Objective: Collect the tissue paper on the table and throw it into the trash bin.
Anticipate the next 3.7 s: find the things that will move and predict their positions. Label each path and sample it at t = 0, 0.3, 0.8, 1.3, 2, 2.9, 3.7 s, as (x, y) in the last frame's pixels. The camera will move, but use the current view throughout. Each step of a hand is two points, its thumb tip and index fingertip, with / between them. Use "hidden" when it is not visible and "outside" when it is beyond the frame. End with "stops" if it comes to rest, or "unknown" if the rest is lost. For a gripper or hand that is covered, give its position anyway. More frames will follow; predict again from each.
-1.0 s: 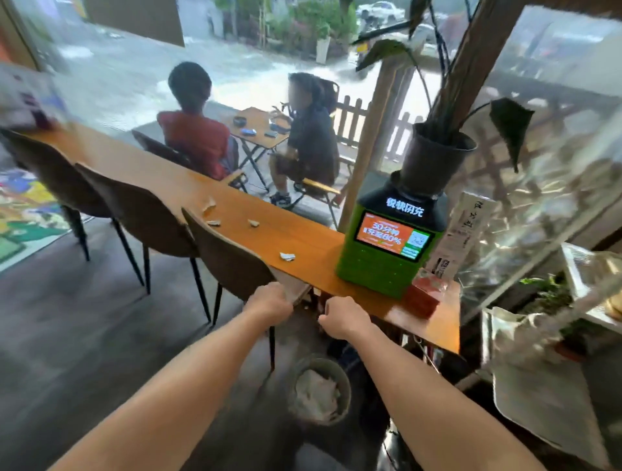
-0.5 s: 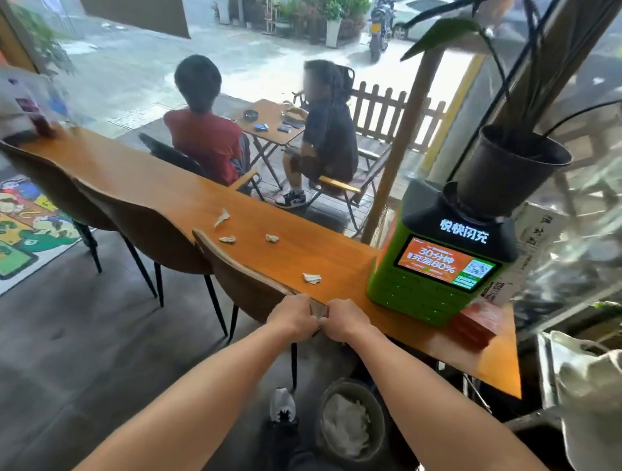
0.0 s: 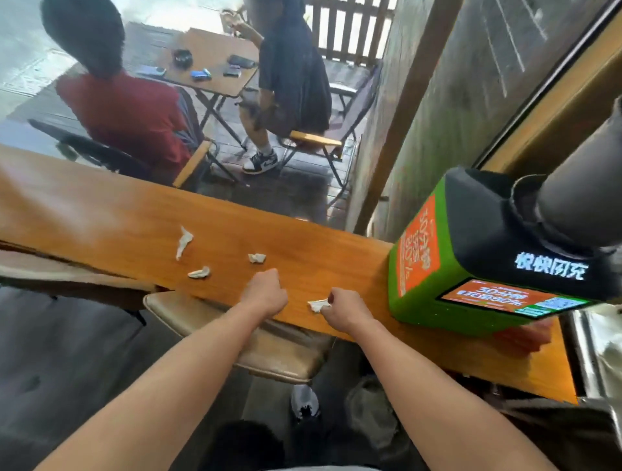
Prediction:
left hand: (279, 288)/(278, 287) (258, 263)/(257, 260) (252, 254)/(255, 245) (245, 254)/(248, 255) (188, 252)/(188, 231) (251, 251)/(236, 255) (400, 431)/(393, 427)
right hand: (325, 305)/(329, 303) (309, 295)/(321, 291) (306, 296)/(318, 292) (304, 294)/(300, 295) (195, 268)/(203, 263) (257, 277)/(263, 294) outside

